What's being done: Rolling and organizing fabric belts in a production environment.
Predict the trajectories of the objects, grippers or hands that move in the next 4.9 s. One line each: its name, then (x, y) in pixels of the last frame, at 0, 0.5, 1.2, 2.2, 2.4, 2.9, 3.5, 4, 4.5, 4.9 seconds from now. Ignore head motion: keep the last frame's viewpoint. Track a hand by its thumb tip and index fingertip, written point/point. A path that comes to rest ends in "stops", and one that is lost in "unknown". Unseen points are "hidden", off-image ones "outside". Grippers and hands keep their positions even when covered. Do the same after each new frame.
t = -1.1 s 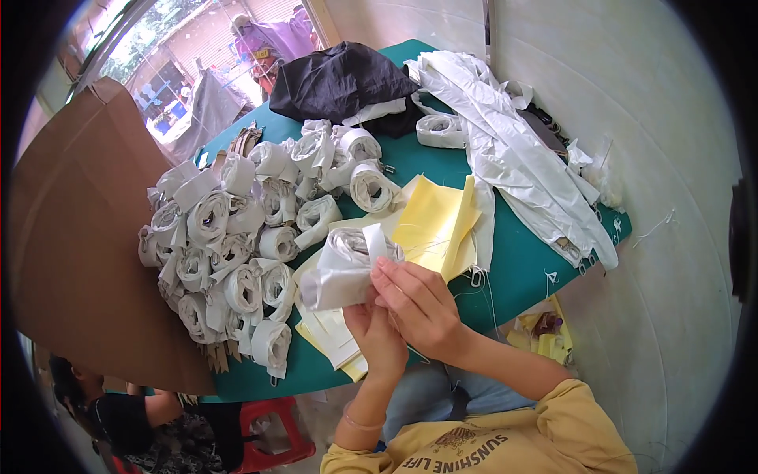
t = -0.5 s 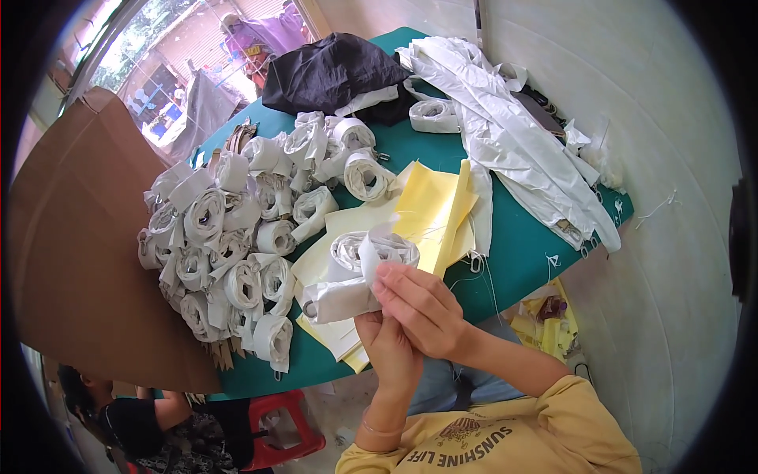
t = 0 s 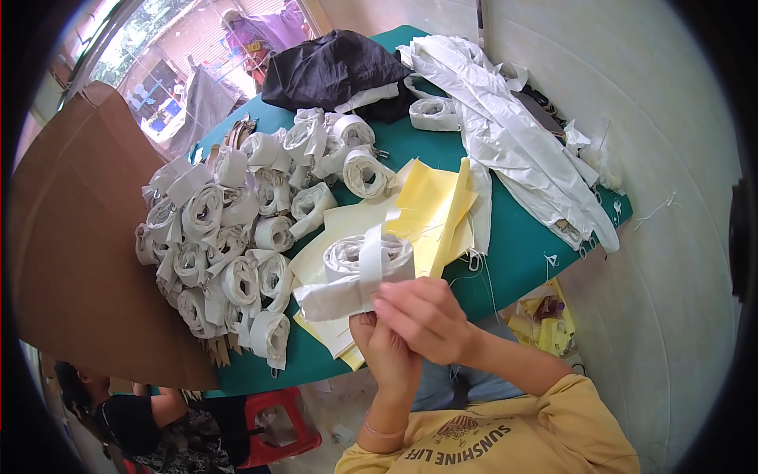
rolled white fabric belt: (358, 273) (361, 276) (368, 278) (411, 252) (428, 260) (420, 245) (390, 239) (386, 248) (390, 239) (395, 246)
narrow white paper strip: (372, 252) (381, 250) (382, 254) (423, 252) (425, 258) (414, 242) hidden hidden (407, 300) (433, 301)
left hand: (385, 300)/(383, 278) (391, 297)/(386, 277) (397, 308)/(379, 288) (376, 245)/(369, 224) (406, 252)/(404, 238) (396, 231)/(407, 229) (365, 227)/(382, 225) (359, 232)/(378, 232) (360, 230)/(374, 229) (366, 240)/(378, 235)
right hand: (395, 311)/(389, 296) (403, 286)/(405, 270) (404, 302)/(392, 263) (417, 250)/(412, 216) (421, 254)/(408, 221) (403, 236)/(398, 206) (423, 262)/(403, 268) (430, 287)/(404, 277) (413, 302)/(414, 302) (436, 294)/(426, 292)

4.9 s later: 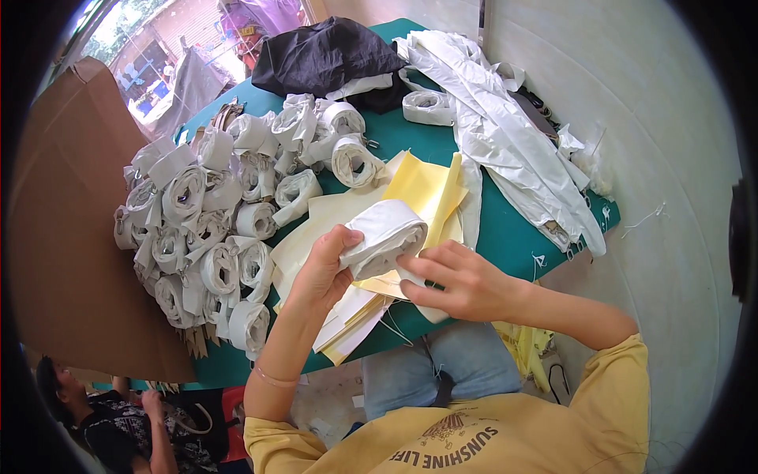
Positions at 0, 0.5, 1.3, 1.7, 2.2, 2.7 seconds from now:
rolled white fabric belt: (384, 237) (387, 239) (353, 241) (331, 162) (332, 188) (343, 199)
narrow white paper strip: (422, 296) (419, 292) (373, 213) (353, 178) (350, 188) (350, 196)
left hand: (354, 229)/(366, 225) (356, 233)/(367, 229) (347, 237)/(346, 212) (334, 172)/(337, 166) (330, 194)/(333, 190) (338, 205)/(344, 200)
right hand: (425, 289)/(416, 287) (416, 275)/(411, 276) (371, 261)/(367, 249) (343, 171)/(351, 172) (347, 187)/(354, 178) (370, 200)/(336, 193)

